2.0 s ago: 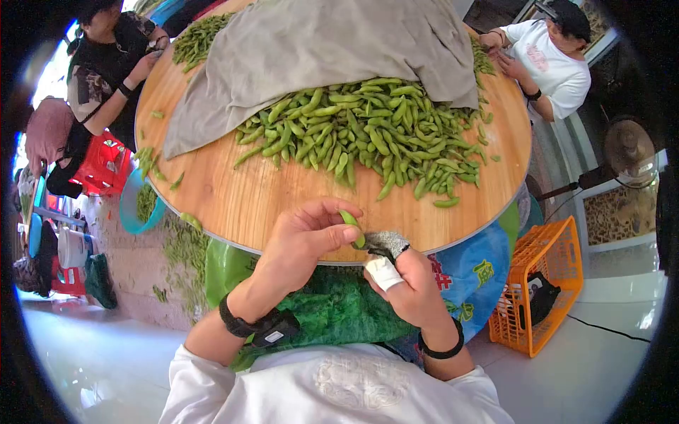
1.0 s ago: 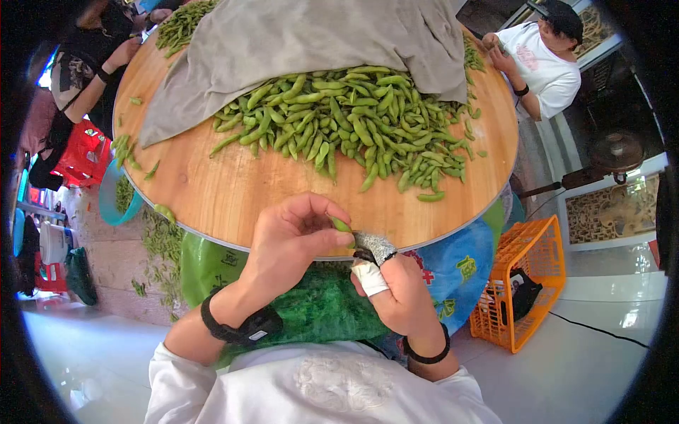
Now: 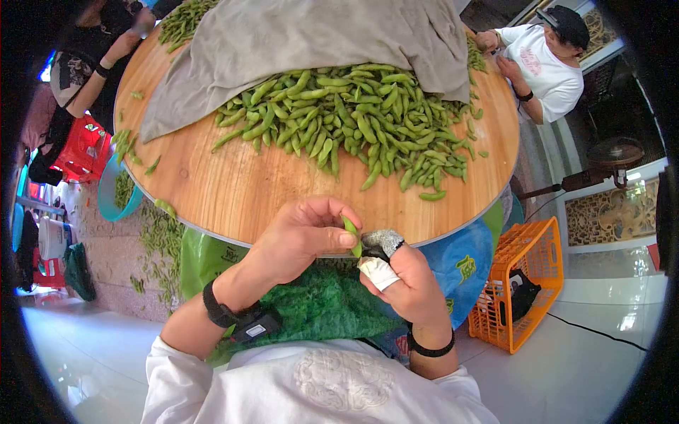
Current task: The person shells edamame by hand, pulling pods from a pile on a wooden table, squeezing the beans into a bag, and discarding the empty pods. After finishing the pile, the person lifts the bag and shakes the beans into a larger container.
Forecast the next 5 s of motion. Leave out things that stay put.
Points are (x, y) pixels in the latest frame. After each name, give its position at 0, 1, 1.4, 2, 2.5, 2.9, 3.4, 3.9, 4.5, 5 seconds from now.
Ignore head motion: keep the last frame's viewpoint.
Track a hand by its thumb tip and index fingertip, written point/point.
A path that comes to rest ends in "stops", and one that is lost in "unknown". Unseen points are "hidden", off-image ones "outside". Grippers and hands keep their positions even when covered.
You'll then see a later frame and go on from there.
small black-handled knife: (375, 250) (382, 260) (404, 255) (396, 253) (399, 255) (394, 255) (396, 256) (386, 266) (358, 266) (365, 270)
green edamame pod: (353, 237) (365, 237) (359, 243) (370, 287) (372, 256) (372, 287) (375, 285) (354, 274) hidden hidden
green edamame pod with stem: (227, 139) (227, 139) (227, 139) (227, 139) (227, 139) (227, 139) (227, 139) (227, 139) (278, 197) (337, 260)
left hand: (355, 241)/(356, 226) (368, 252)/(364, 244) (353, 245)/(353, 230) (352, 274)/(367, 271) (356, 267)/(349, 259) (357, 286)/(366, 278) (354, 288)/(359, 274) (345, 279)/(343, 269) (216, 146)/(213, 134) (323, 260)/(327, 250)
right hand: (363, 271)/(363, 263) (371, 263)/(372, 263) (379, 253)/(384, 239) (387, 265)/(380, 266) (379, 251)/(378, 247) (388, 261)/(377, 275) (396, 272)/(381, 272) (366, 275)/(365, 267) (351, 278)/(347, 270) (342, 271)/(351, 243)

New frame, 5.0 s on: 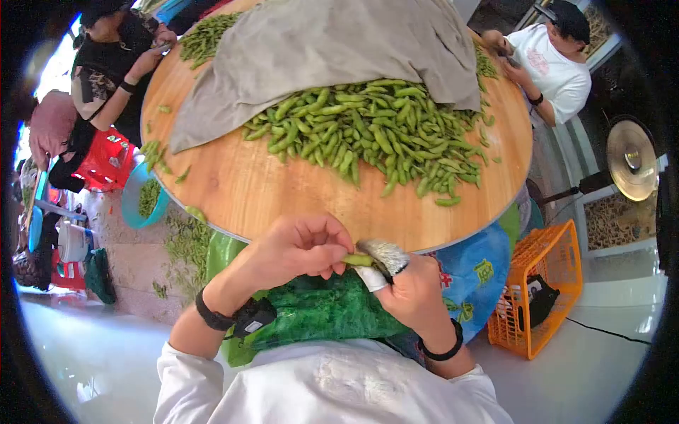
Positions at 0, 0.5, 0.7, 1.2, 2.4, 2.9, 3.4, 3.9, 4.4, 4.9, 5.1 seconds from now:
small black-handled knife: (383, 269) (386, 265) (386, 267) (389, 263) (383, 267) (382, 262) (386, 261) (386, 265) (402, 262) (393, 264) (397, 260)
green edamame pod with stem: (358, 260) (362, 241) (363, 243) (368, 247) (366, 251) (365, 252) (368, 252) (371, 251) (375, 244) (376, 243) (375, 237)
left hand: (345, 258)/(348, 249) (356, 233)/(356, 226) (359, 238)/(360, 229) (365, 251)/(364, 239) (358, 234)/(368, 239) (362, 240)/(365, 244) (363, 230)/(372, 236) (366, 236)/(373, 240) (362, 238)/(367, 235) (362, 245)/(363, 241) (357, 235)/(359, 240)
right hand: (362, 270)/(370, 245) (382, 279)/(380, 273) (377, 283)/(373, 279) (380, 272)/(379, 261) (384, 286)/(392, 276) (378, 277)/(384, 268) (380, 273)/(384, 270) (380, 279)/(388, 271) (382, 259)/(393, 249) (380, 262)/(390, 250) (376, 261)/(387, 254)

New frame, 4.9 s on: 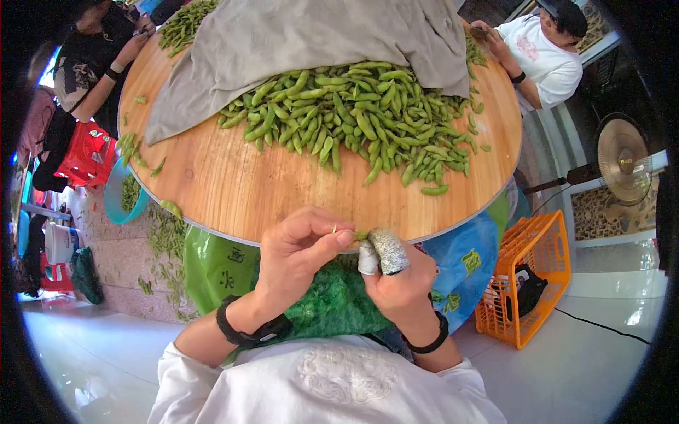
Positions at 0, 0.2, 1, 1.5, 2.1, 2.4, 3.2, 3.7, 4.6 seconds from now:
small black-handled knife: (377, 258) (381, 254) (397, 239) (382, 254) (401, 246) (402, 252) (405, 246) (392, 248) (393, 247)
green edamame pod with stem: (359, 235) (357, 229) (341, 226) (359, 226) (370, 246) (372, 255) (377, 264) (369, 240) (366, 244)
left hand: (343, 239)/(344, 235) (337, 227)/(340, 233) (321, 221)/(332, 213) (353, 237)/(357, 231) (354, 257)/(354, 252) (358, 264)/(360, 260) (366, 268)/(362, 264) (347, 251)/(347, 246) (353, 237)/(354, 228)
right hand: (363, 256)/(373, 244) (359, 255)/(370, 248) (374, 241)/(381, 232) (361, 257)/(366, 239) (377, 249)/(378, 241) (374, 254)/(375, 249) (390, 242)/(388, 250) (364, 255)/(370, 244) (376, 253)/(378, 249)

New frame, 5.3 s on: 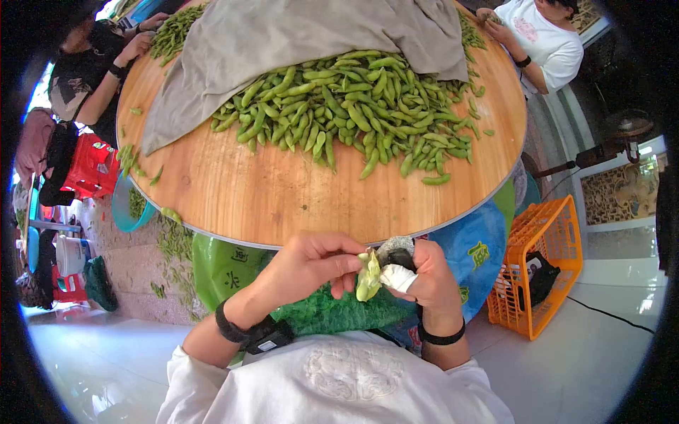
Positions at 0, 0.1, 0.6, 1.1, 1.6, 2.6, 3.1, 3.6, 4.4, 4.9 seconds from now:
small black-handled knife: (399, 260) (404, 251) (403, 260) (428, 275) hidden hidden hidden hidden (365, 250) (375, 251)
green edamame pod with stem: (368, 277) (372, 261) (370, 252) (310, 276) hidden hidden hidden hidden hidden hidden
green edamame pod: (225, 122) (225, 122) (225, 122) (225, 122) (225, 122) (225, 122) (225, 122) (225, 122) (325, 228) (336, 227)
green mesh bag: (332, 307) (332, 307) (332, 307) (332, 307) (325, 306) (325, 319) (328, 314) (335, 306) stops
left hand: (355, 265)/(363, 262) (359, 257)/(366, 249) (353, 274)/(365, 259) (307, 289)/(304, 275) (209, 295)/(214, 274) (373, 313)/(395, 277) (377, 302)/(384, 270) (282, 293)/(280, 281) (300, 244)/(306, 228) (321, 222)/(329, 212)
right hand: (384, 275)/(375, 269) (386, 264)/(383, 259) (381, 261)/(384, 255) (404, 290)/(410, 271) (409, 320)/(418, 314) (424, 327)/(432, 321) (426, 336)/(435, 328) (410, 321)/(426, 297) (350, 246)/(345, 214) (370, 258)/(364, 255)

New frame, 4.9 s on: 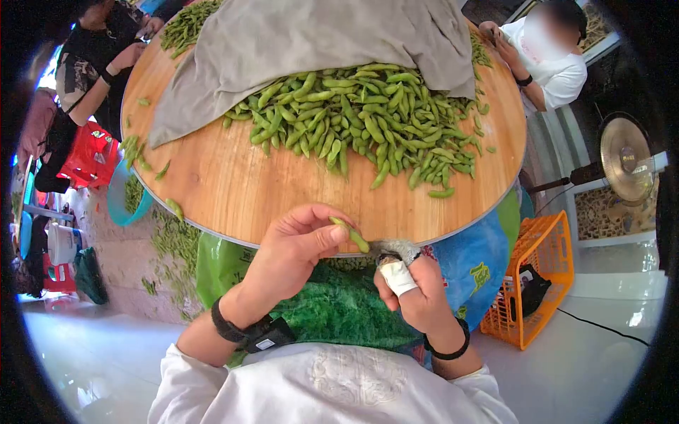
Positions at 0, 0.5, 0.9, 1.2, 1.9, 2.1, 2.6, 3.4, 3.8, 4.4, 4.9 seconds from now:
small black-handled knife: (388, 259) (377, 258) (379, 258) (382, 259) (387, 259) (393, 254) (388, 258) (391, 266) (399, 257) (415, 249) (416, 249)
green edamame pod: (352, 234) (353, 233) (354, 236) (357, 245) (366, 235) (366, 235) (370, 242) (376, 268) (379, 239) (381, 251) (390, 268)
left hand: (341, 229)/(348, 220) (347, 231)/(350, 218) (349, 238)/(350, 222) (349, 244)/(351, 231) (372, 252)/(365, 247) (367, 244)/(366, 244) (366, 236)/(370, 230) (365, 251)/(373, 252) (380, 253)/(376, 238) (372, 259)/(370, 231) (379, 270)/(389, 263)
right hand: (385, 265)/(377, 262) (367, 270)/(365, 265) (370, 275)/(364, 260) (373, 267)/(370, 257) (380, 270)/(380, 251) (383, 267)/(377, 258) (382, 269)/(384, 256) (387, 280)/(381, 276) (389, 264)/(391, 249) (390, 252)/(393, 242) (404, 251)/(403, 258)

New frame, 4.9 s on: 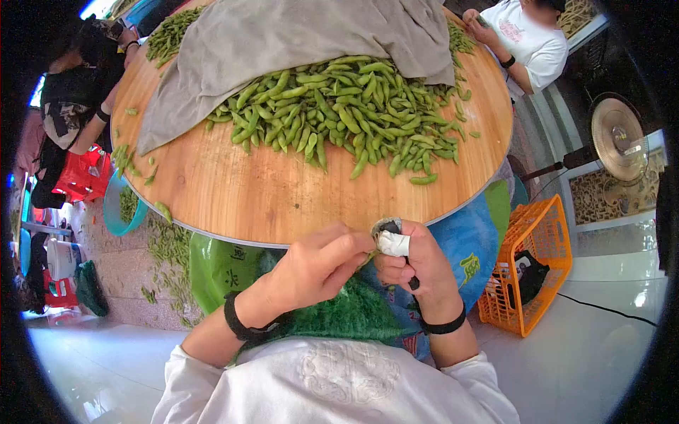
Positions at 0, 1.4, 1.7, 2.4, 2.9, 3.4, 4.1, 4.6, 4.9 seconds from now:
small black-handled knife: (395, 234) (387, 279) (387, 278) (400, 273) (393, 276) (365, 242) (375, 248) (381, 251) (374, 266)
short green edamame pod: (209, 124) (209, 124) (209, 124) (209, 124) (215, 119) (323, 214) (357, 238) (365, 253) hidden
left hand: (358, 258)/(367, 249) (145, 158)/(136, 157) (155, 160)/(144, 163) (150, 196)/(140, 180) (213, 128)/(206, 119) (315, 212)/(317, 206) (357, 239)/(355, 233) (340, 260)/(359, 252) (246, 249)/(262, 232)
right hand: (383, 237)/(382, 244) (362, 286)/(370, 277) (363, 284)/(370, 276) (379, 278)/(384, 270) (370, 282)/(374, 267) (357, 257)/(350, 248) (363, 260)/(360, 245) (374, 264)/(368, 267) (367, 280)/(372, 270)

